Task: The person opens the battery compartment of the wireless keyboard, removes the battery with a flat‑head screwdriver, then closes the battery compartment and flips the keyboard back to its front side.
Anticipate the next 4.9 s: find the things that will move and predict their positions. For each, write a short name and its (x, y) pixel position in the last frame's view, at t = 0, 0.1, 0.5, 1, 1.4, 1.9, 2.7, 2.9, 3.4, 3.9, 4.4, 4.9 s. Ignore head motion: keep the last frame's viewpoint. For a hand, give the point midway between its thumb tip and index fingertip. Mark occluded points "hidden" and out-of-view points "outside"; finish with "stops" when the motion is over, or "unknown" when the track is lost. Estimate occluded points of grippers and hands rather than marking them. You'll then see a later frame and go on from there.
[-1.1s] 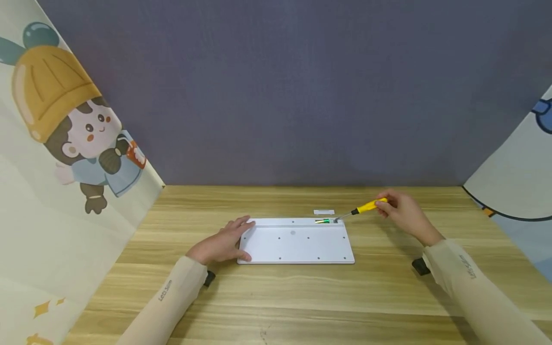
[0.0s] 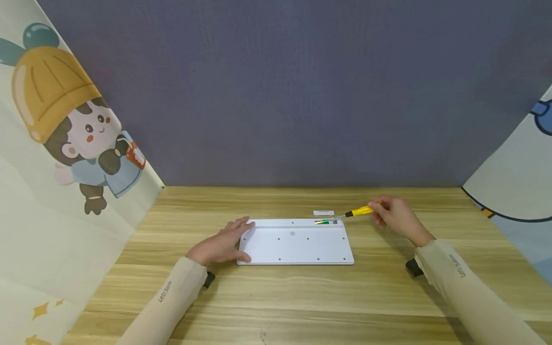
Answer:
yellow-handled screwdriver: (353, 213) (348, 216) (368, 208) (372, 221) (373, 231) (375, 238) (366, 219) stops
right hand: (372, 210) (371, 212) (388, 207) (393, 229) (387, 242) (383, 248) (372, 235) (362, 236) (347, 241) stops

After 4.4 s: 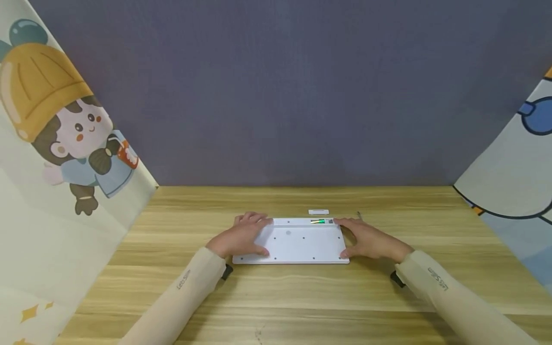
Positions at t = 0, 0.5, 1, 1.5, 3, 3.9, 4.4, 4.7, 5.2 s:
green battery: (318, 221) (318, 221) (318, 221) (320, 221) (321, 218) (315, 210) (299, 207) (285, 201) (258, 199)
left hand: (273, 238) (304, 234) (324, 228) (326, 226) (326, 223) (320, 214) (304, 211) (289, 205) (262, 201)

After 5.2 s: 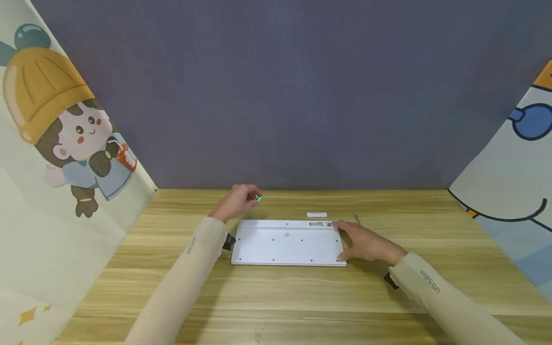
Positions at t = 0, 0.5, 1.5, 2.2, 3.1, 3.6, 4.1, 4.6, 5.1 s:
green battery: (258, 199) (245, 206) stops
left hand: (262, 201) (247, 208) (248, 206) (246, 205) (247, 220) (249, 230) (247, 239) stops

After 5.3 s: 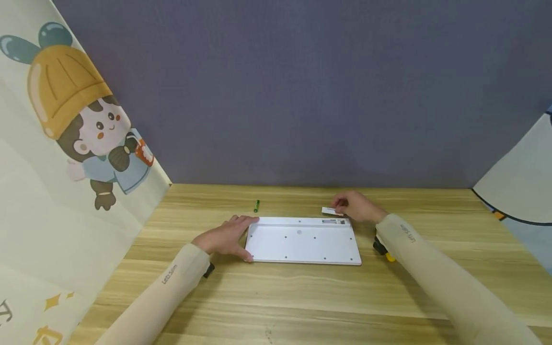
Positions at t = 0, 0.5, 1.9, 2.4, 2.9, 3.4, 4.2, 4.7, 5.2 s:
white battery cover: (332, 211) (333, 220) (335, 222) hidden hidden hidden (341, 225) (341, 226) hidden
right hand: (337, 211) (337, 220) (337, 223) (335, 234) (330, 247) (330, 246) (305, 246) stops

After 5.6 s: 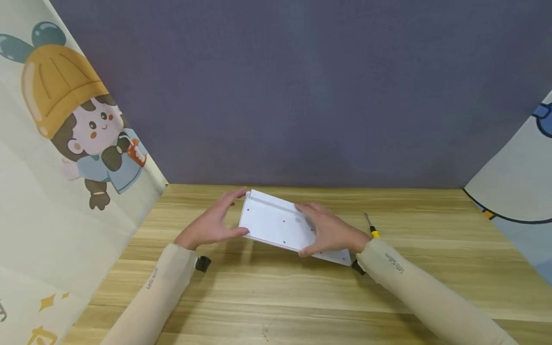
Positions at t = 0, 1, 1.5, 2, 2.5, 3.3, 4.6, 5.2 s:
white wireless keyboard: (297, 229) (287, 213) (279, 206) (280, 206) (286, 206) (289, 206) (296, 206) (307, 206)
left hand: (249, 211) (249, 184) (258, 175) (269, 175) (280, 177) (283, 179) (294, 187) (308, 199)
right hand: (299, 229) (296, 219) (286, 218) (287, 220) (295, 204) (298, 190) (306, 174) (322, 172)

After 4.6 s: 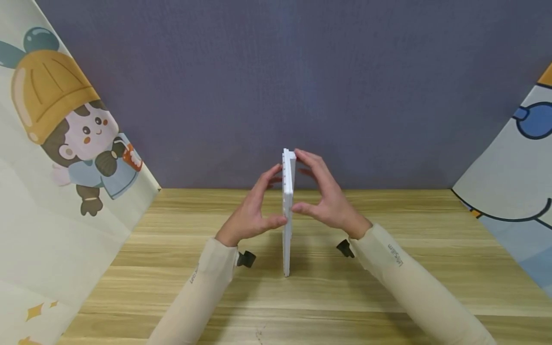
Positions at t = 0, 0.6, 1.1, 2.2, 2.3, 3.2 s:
white wireless keyboard: (288, 210) (299, 210) (310, 213) (318, 223) (315, 225) (301, 237)
left hand: (286, 191) (300, 203) (308, 218) (290, 240) (286, 239) (276, 242)
right hand: (297, 178) (313, 176) (329, 179) (363, 208) (361, 212) (349, 240)

